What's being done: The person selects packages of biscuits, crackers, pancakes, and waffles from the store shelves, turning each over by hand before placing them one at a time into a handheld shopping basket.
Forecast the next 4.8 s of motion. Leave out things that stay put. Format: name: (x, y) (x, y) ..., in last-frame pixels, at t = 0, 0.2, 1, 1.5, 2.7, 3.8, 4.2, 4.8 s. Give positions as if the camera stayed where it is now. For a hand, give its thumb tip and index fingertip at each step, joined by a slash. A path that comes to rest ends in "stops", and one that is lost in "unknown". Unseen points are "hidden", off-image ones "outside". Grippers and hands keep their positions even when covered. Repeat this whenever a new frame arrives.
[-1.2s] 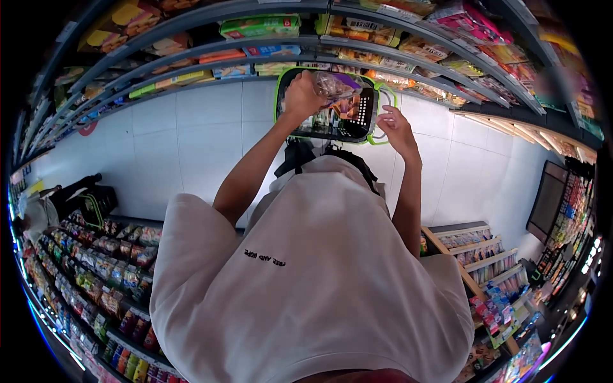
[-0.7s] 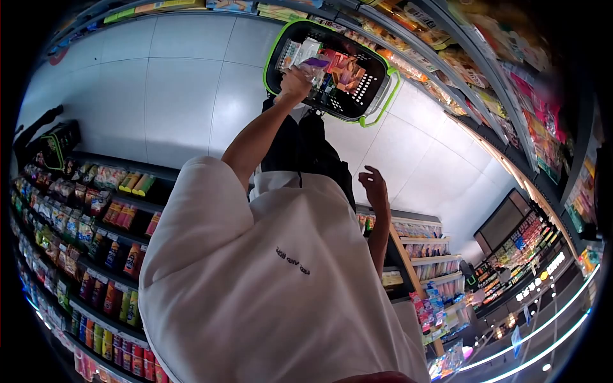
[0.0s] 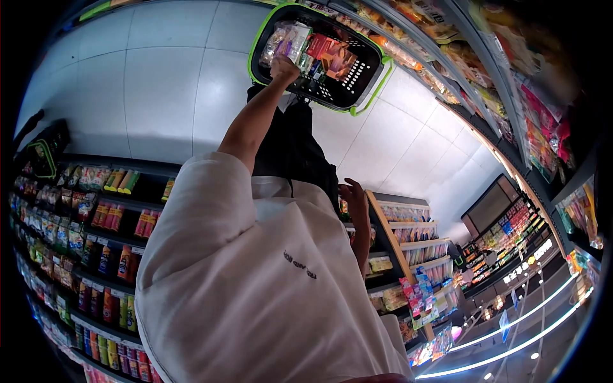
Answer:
clear waffle pack with white label: hidden hidden hidden hidden (550, 225) (538, 181) (478, 122) (353, 66)
left hand: (292, 63)/(280, 58) (290, 77)/(283, 66) unknown
right hand: (344, 187)/(346, 180) (344, 185)/(346, 175) (443, 155)/(447, 141) (455, 166)/(455, 153) (536, 269)/(549, 238) (519, 236)/(518, 229) (490, 185)/(498, 162) (411, 168)/(414, 157)

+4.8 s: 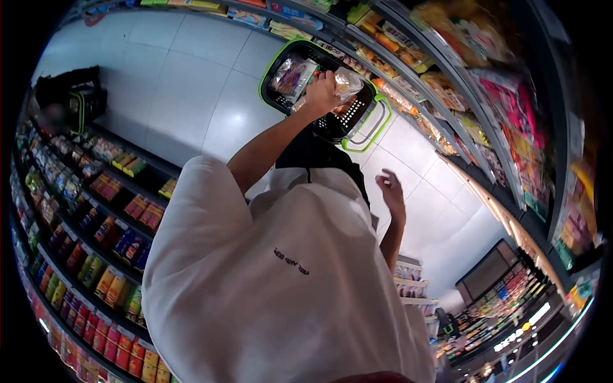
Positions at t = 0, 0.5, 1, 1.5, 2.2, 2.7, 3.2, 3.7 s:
clear waffle pack with white label: (337, 89) (310, 86) (294, 76) (304, 84) stops
black shopping basket with green rim and handle: (318, 91) (318, 91) (318, 91) (318, 91) (318, 91) (330, 100) (348, 127) (366, 153)
left hand: (338, 98)/(330, 82) (316, 86)/(307, 75) (299, 82)/(292, 75) (284, 150)/(279, 148) (269, 243)/(264, 243) (278, 241)/(275, 240) (295, 202)/(291, 200) (309, 210)/(307, 208)
right hand: (378, 178)/(383, 170) (349, 209)/(351, 206) (344, 213)/(345, 211) (364, 186)/(364, 182) (347, 153)/(348, 148) (357, 164)/(357, 163) (391, 215)/(392, 212) (404, 222)/(408, 223)

